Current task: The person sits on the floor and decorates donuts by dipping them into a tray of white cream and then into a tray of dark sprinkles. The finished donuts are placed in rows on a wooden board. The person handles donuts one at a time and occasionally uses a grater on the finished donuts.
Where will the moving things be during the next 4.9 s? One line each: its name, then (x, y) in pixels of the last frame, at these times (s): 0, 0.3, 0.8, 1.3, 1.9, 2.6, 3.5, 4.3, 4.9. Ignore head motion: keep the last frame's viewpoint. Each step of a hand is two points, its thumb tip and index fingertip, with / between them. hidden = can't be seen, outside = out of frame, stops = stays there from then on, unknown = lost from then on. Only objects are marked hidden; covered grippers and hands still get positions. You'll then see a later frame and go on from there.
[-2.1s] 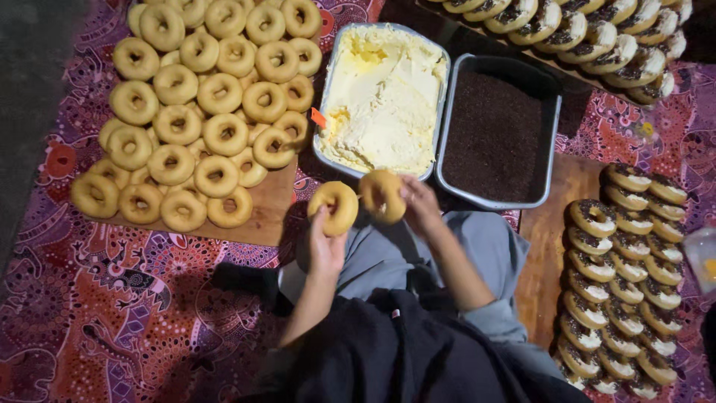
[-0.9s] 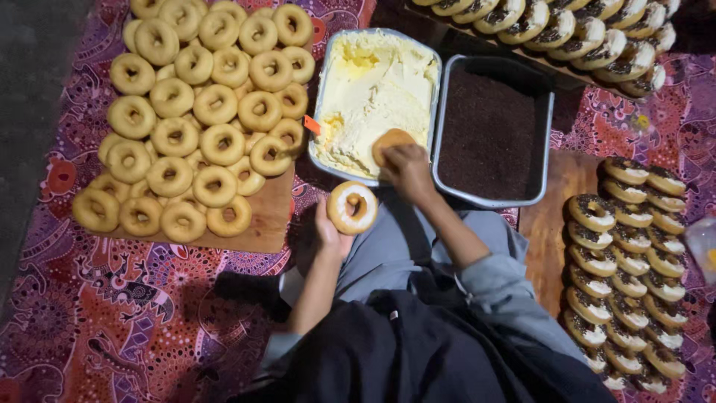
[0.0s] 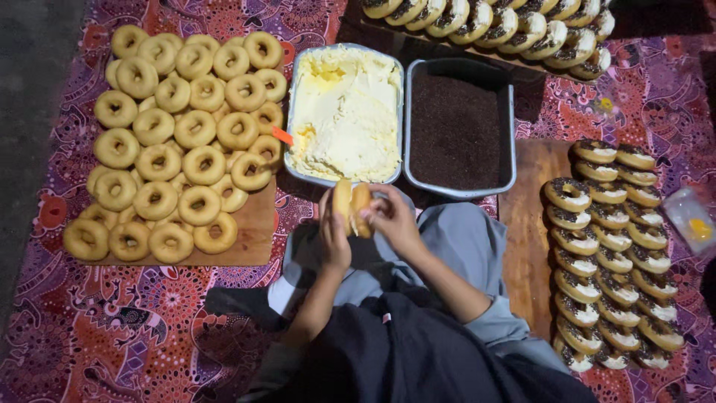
ring donut: (361, 209) (380, 195) (388, 203) (439, 171) (558, 175) stops
ring donut: (342, 207) (349, 212) (353, 214) (372, 235) (371, 226) (410, 234) (498, 182) (513, 146) (503, 177)
left hand: (334, 212)/(338, 191) (325, 208)/(348, 195) (328, 207)/(350, 197) (349, 226)/(368, 220) (362, 225)/(371, 219) (393, 205)/(416, 212) (368, 207)/(389, 207) stops
right hand: (367, 206)/(370, 185) (375, 216)/(380, 187) (400, 221)/(394, 193) (440, 177)/(443, 166) (579, 179)/(579, 173) (443, 219)/(426, 215) (525, 182)/(516, 172) (540, 138)/(527, 132) (531, 168)/(524, 160)

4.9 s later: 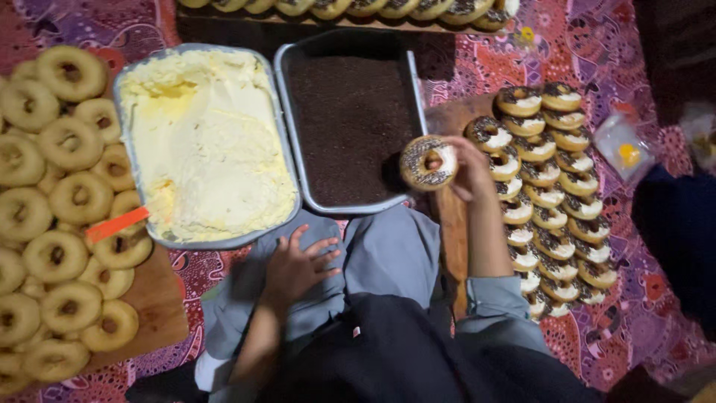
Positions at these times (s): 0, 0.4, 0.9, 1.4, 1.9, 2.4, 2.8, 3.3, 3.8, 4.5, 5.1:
ring donut: (430, 162) (497, 117) (487, 128) stops
ring donut: (70, 307) (70, 307) (70, 307) (70, 307) (70, 307) (70, 307) (50, 317) (60, 323) (268, 264) (222, 281) (250, 213)
ring donut: (12, 319) (12, 319) (12, 319) (12, 319) (12, 319) (12, 319) (24, 353) (131, 322) (243, 290) (235, 283) (241, 266)
left hand: (281, 237)/(309, 227) (280, 237)/(308, 227) (283, 233)/(310, 222) (286, 231)/(313, 223) (280, 256)/(297, 246) (101, 305)/(68, 332) (62, 306)/(17, 341) (73, 307)/(60, 314) (246, 283)/(238, 270) (206, 276)/(227, 251) (209, 268)/(227, 242)
right hand: (455, 150)/(447, 141) (514, 127)/(525, 113) (447, 118)/(455, 109) (343, 173)/(347, 154) (381, 160)/(380, 155) (390, 152)/(395, 150) (388, 161)/(396, 147) (366, 182)/(369, 172) (283, 270)/(277, 240) (255, 276)/(239, 261) (257, 231)/(248, 216)

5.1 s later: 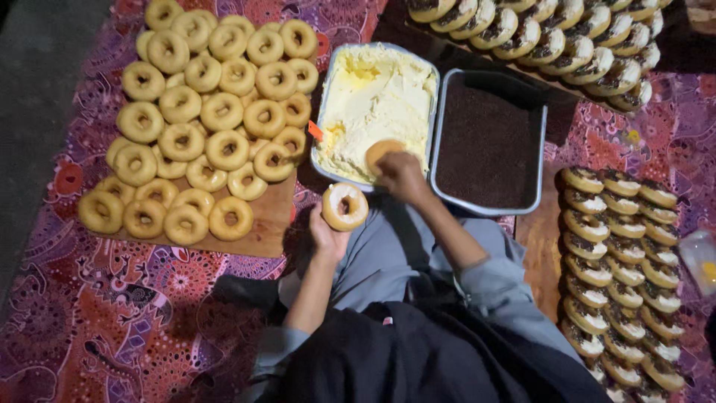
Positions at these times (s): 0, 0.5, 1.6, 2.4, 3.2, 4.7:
ring donut: (386, 158) (375, 207) (419, 176) (416, 188) (336, 191) (528, 296)
ring donut: (345, 206) (359, 206) (358, 205) (341, 196) (327, 212) (383, 219)
left hand: (316, 201)/(335, 188) (343, 200)/(352, 185) (329, 198)/(350, 187) (305, 187)/(331, 175) (303, 205)/(322, 191) (357, 208)/(377, 207)
right hand: (374, 180)/(374, 165) (374, 225)/(378, 207) (405, 204)/(404, 177) (407, 213)/(389, 183) (354, 208)/(346, 185) (540, 311)/(538, 297)

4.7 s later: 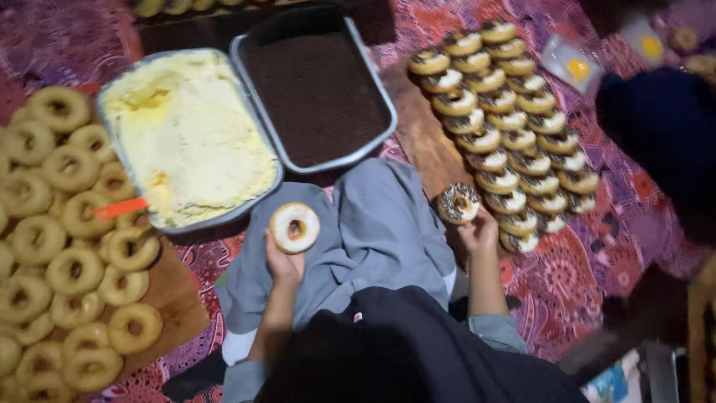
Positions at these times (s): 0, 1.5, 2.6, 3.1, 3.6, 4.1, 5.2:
ring donut: (459, 204) hidden (477, 264) stops
ring donut: (294, 227) (329, 137) (482, 235) (472, 229) (461, 244) stops
ring donut: (92, 368) (92, 368) (92, 368) (92, 368) (92, 368) (71, 395) (201, 207)
ring donut: (134, 328) (134, 328) (134, 328) (134, 328) (134, 328) (102, 366) (216, 290)
left hand: (266, 232)/(285, 217) (285, 236)/(300, 226) (282, 229)/(300, 220) (273, 242)/(290, 231) (130, 363)/(137, 395) (106, 372)/(94, 396) (208, 283)/(223, 268)
right hand: (477, 207)/(471, 195) (328, 131)/(332, 124) (495, 231)/(507, 226) (456, 239)/(495, 213) (429, 212)/(452, 190) (391, 206)/(400, 188) (239, 215)/(221, 202)

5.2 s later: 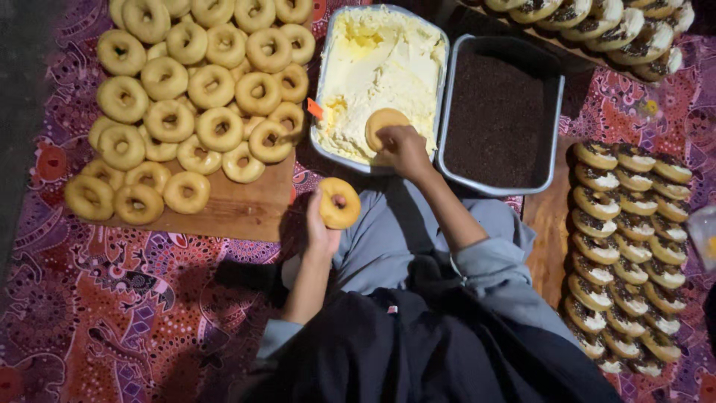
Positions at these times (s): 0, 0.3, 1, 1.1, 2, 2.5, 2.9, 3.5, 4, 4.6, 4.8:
ring donut: (387, 130) (401, 130) (349, 180) (381, 144) (376, 175) (473, 142) (543, 235) (538, 287) (530, 297) stops
ring donut: (338, 203) (337, 192) (341, 203) (348, 192) (359, 186) (381, 209) (381, 201) (423, 210) (505, 150) (518, 191) (562, 247)
left hand: (314, 192)/(330, 188) (306, 187)/(328, 178) (323, 186)/(343, 174) (326, 186)/(345, 175) (336, 176)/(358, 167) (353, 198)/(376, 194) (349, 188)/(370, 184) (391, 194)/(415, 197) (386, 202)/(402, 205) (380, 202)/(391, 212) (385, 197)/(390, 211)
right hand: (382, 156)/(378, 136) (392, 153)/(386, 134) (360, 192)/(356, 178) (368, 175)/(367, 162) (390, 204)/(384, 173) (474, 158)/(470, 145) (563, 251)/(560, 240) (557, 294)/(569, 289) (496, 152)/(496, 145) (543, 196)/(532, 186) (577, 263)/(577, 252)

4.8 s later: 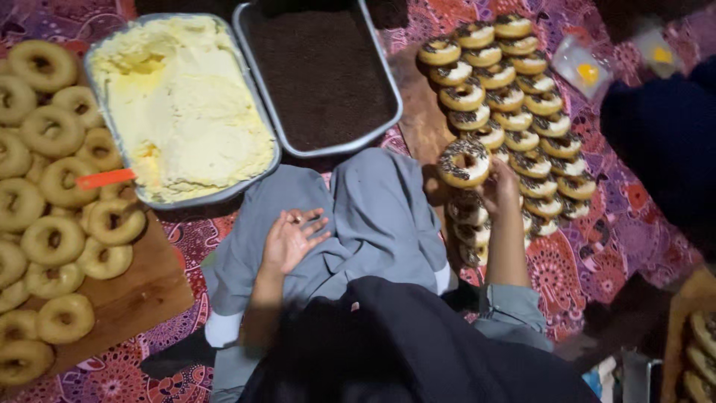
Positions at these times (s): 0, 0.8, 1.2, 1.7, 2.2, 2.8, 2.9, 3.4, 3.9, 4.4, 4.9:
ring donut: (464, 162) (464, 190) (451, 198) stops
ring donut: (116, 221) (116, 221) (116, 221) (116, 221) (77, 255) (260, 233) (256, 214) (197, 190) (170, 263) (165, 274) (198, 227)
ring donut: (105, 256) (105, 256) (105, 256) (105, 256) (178, 258) (266, 259) (257, 259) (182, 253) (213, 250) (218, 246) (223, 243)
left hand: (282, 212)/(295, 222) (233, 230)/(242, 223) (108, 276)/(111, 263) (76, 299)/(91, 293) (100, 246)/(79, 271) (255, 254)/(244, 247) (235, 255)/(238, 244) (192, 248)/(186, 246) (188, 254)/(205, 224) stops
right hand: (488, 165)/(484, 155) (462, 199)/(467, 193) (424, 180)/(425, 170) (409, 185)/(411, 174) (409, 184)/(409, 175) (274, 224)/(270, 214) (268, 223)/(267, 207) (225, 198)/(208, 181) (223, 246)/(200, 231) (218, 249)/(194, 238) (231, 239)/(218, 216)

